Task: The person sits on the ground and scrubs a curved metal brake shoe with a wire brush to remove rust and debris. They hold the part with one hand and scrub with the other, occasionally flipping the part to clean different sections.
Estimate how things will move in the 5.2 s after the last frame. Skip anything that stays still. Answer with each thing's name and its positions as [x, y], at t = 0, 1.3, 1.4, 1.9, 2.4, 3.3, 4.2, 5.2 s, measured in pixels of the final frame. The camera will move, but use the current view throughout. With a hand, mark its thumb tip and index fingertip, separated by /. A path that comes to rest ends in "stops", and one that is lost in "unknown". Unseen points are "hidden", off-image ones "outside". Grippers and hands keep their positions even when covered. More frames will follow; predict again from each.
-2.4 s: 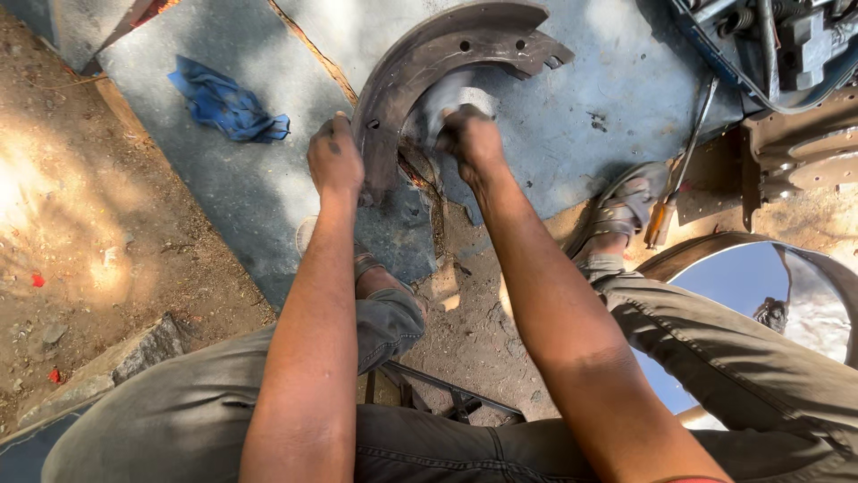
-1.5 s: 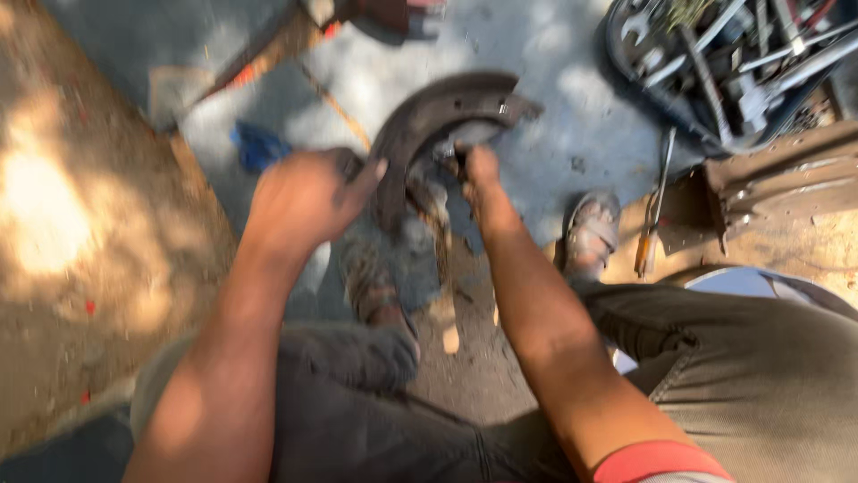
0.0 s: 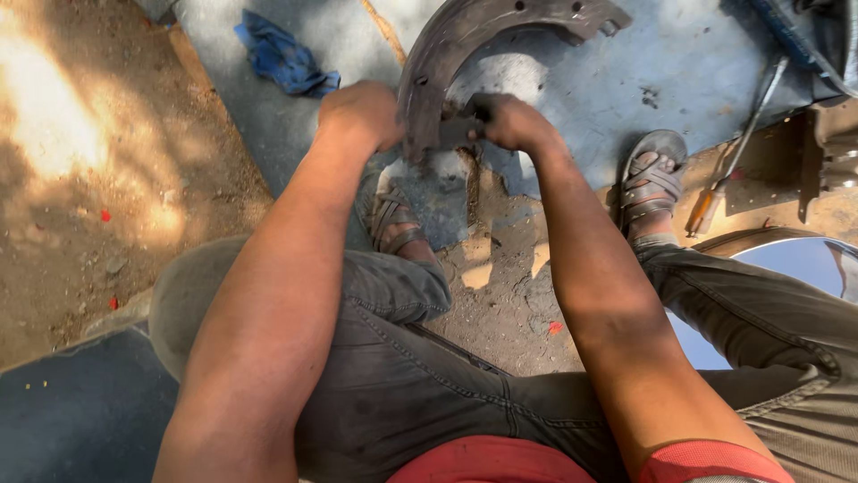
flat metal scraper blade: [457, 131] [456, 115] [455, 106] [458, 103] [465, 86] [459, 96] [478, 76] [490, 69]
right hand: [470, 128]/[470, 107] [468, 104]/[470, 86] [467, 108]/[467, 91] [474, 98]/[474, 84] [479, 80]/[483, 68] [466, 89]/[468, 81] [489, 81]/[498, 71] [488, 69]/[491, 78]

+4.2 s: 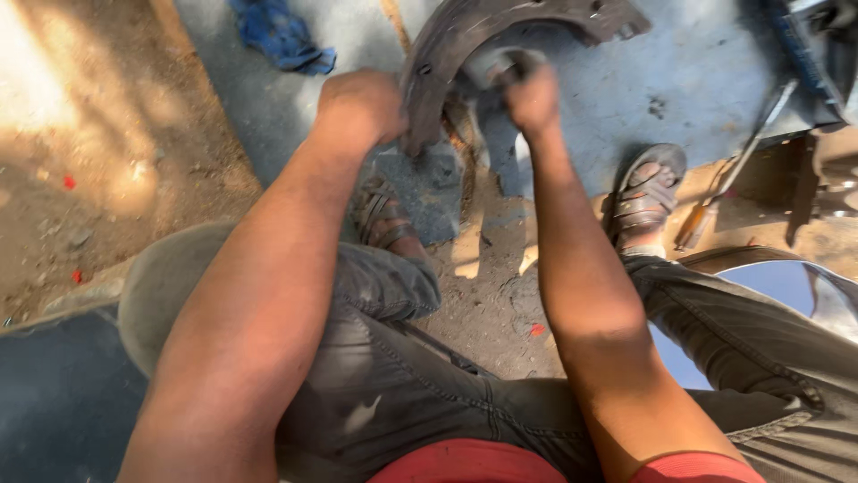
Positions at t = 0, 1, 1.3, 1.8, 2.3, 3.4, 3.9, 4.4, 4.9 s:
flat metal scraper blade: [485, 70] [499, 64] [518, 56] [526, 50] [535, 49] [538, 45] [548, 56] stops
right hand: [497, 76]/[506, 66] [497, 64]/[499, 72] [504, 60]/[507, 70] [518, 43]/[517, 54] [533, 49]/[525, 55] [544, 45]/[535, 48] [556, 51]/[546, 52] [562, 56]/[552, 60] [573, 59]/[558, 61]

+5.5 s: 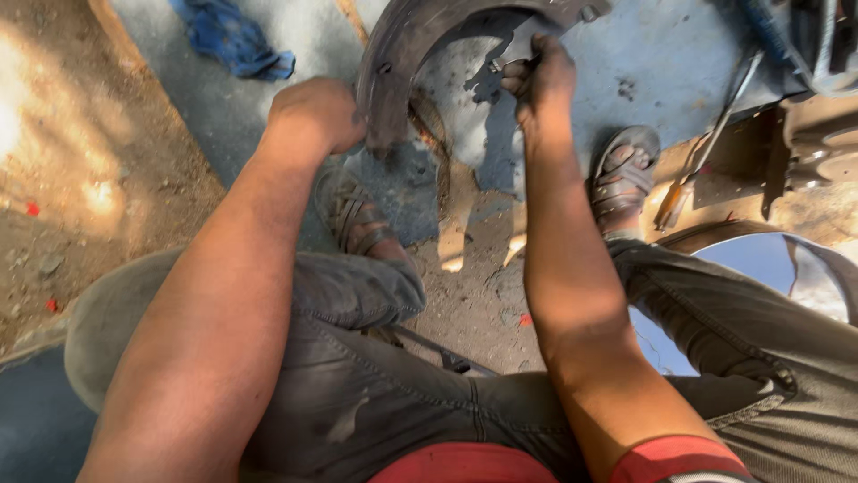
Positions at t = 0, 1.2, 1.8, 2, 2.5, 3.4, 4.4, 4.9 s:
flat metal scraper blade: [526, 40] [515, 94] [521, 96] [521, 96] [521, 96] [521, 96] [441, 100] [435, 119]
right hand: [546, 41]/[529, 44] [520, 95]/[522, 88] [556, 80]/[583, 18] [544, 80]/[583, 19] [551, 74]/[582, 14] [543, 73]/[560, 67] [450, 120]/[444, 109] [446, 138]/[442, 129]

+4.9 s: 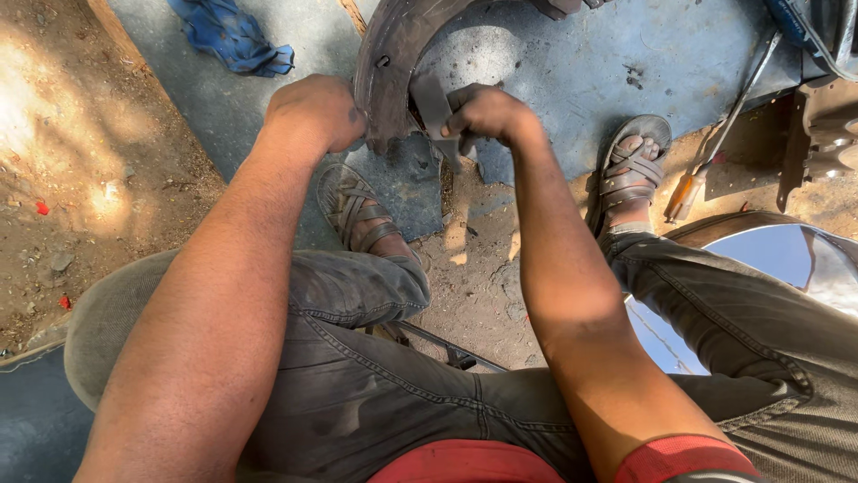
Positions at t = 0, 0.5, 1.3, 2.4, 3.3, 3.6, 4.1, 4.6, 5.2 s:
flat metal scraper blade: [434, 113] [430, 73] [465, 32] [506, 22] [514, 34] [512, 36] [486, 35] [461, 39] [441, 58]
left hand: [346, 123]/[337, 120] [360, 106]/[342, 87] [352, 108]/[339, 89] [357, 111]/[340, 94] [352, 111]/[344, 90] [346, 113]/[342, 92] [347, 113]/[342, 89] [347, 117]/[348, 106] [350, 114]/[347, 96]
right hand: [445, 132]/[442, 123] [427, 93]/[423, 81] [457, 46]/[455, 41] [513, 25]/[515, 17] [527, 36]/[528, 30] [522, 37]/[521, 27] [496, 44]/[498, 31] [468, 47]/[467, 39] [453, 50]/[454, 53]

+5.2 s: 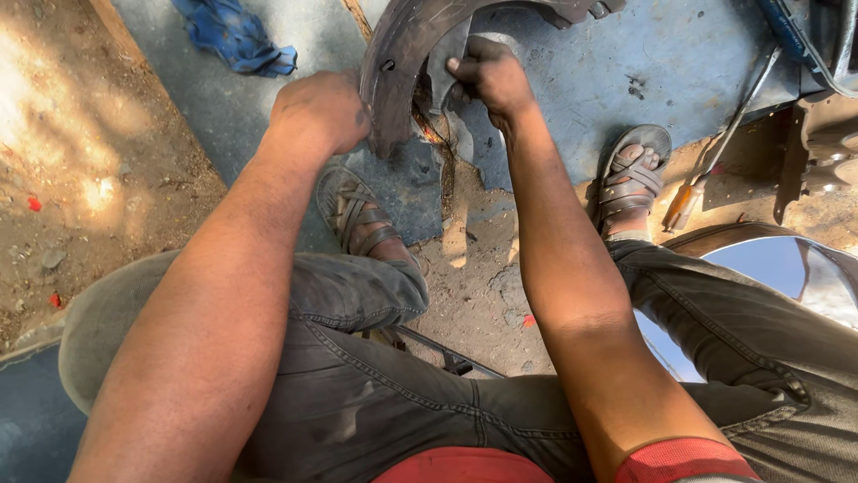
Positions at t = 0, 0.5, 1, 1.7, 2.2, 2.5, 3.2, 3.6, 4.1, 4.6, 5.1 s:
curved metal brake shoe: [421, 19] [414, 23] [412, 24] [412, 26] [411, 30] [409, 31] [400, 35] stops
flat metal scraper blade: [446, 56] [454, 47] [446, 51] [424, 150] [429, 157] [432, 157] [425, 104] [423, 152] [421, 146] [447, 59] [462, 36]
right hand: [459, 49]/[459, 52] [460, 51]/[456, 49] [440, 63]/[436, 51] [427, 147]/[430, 123] [440, 144]/[437, 144] [438, 153]/[438, 148] [426, 119]/[427, 101] [422, 137]/[428, 125] [425, 138]/[434, 130] [450, 65]/[453, 60] [464, 45]/[468, 36]

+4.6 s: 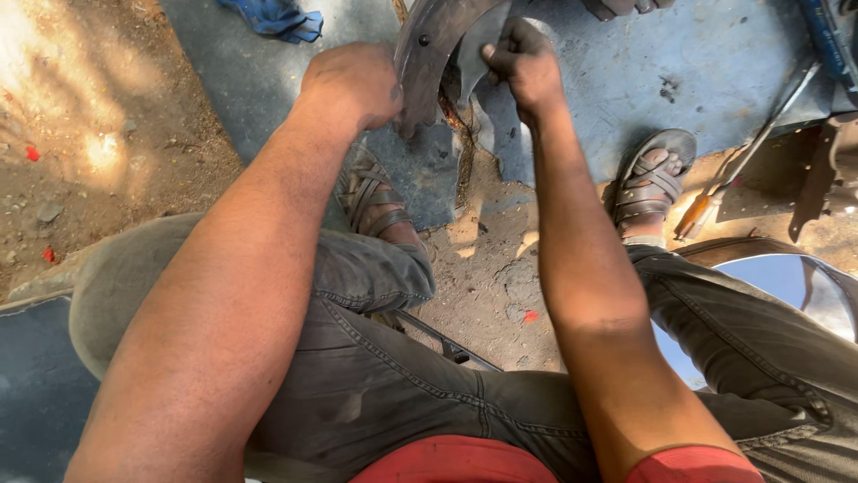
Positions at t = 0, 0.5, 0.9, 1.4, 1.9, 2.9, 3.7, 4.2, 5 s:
curved metal brake shoe: [438, 16] [438, 15] [437, 16] [440, 19] [438, 16] [438, 17] [440, 8] outside outside
flat metal scraper blade: [477, 47] [495, 24] [487, 39] [523, 19] [546, 13] [512, 34] [443, 144] [437, 150] [527, 188]
left hand: [379, 95]/[375, 79] [377, 95]/[373, 69] [377, 96]/[375, 69] [380, 94]/[373, 66] [374, 97]/[371, 77] [380, 96]/[375, 72] [382, 94]/[372, 91] [391, 92]/[387, 86] [412, 48]/[394, 43]
right hand: [480, 53]/[483, 48] [496, 34]/[501, 25] [507, 33]/[514, 28] [544, 12]/[548, 12] [562, 21]/[568, 8] [527, 38]/[533, 23] [449, 133]/[449, 105] [441, 141]/[443, 131] [521, 152]/[530, 142]

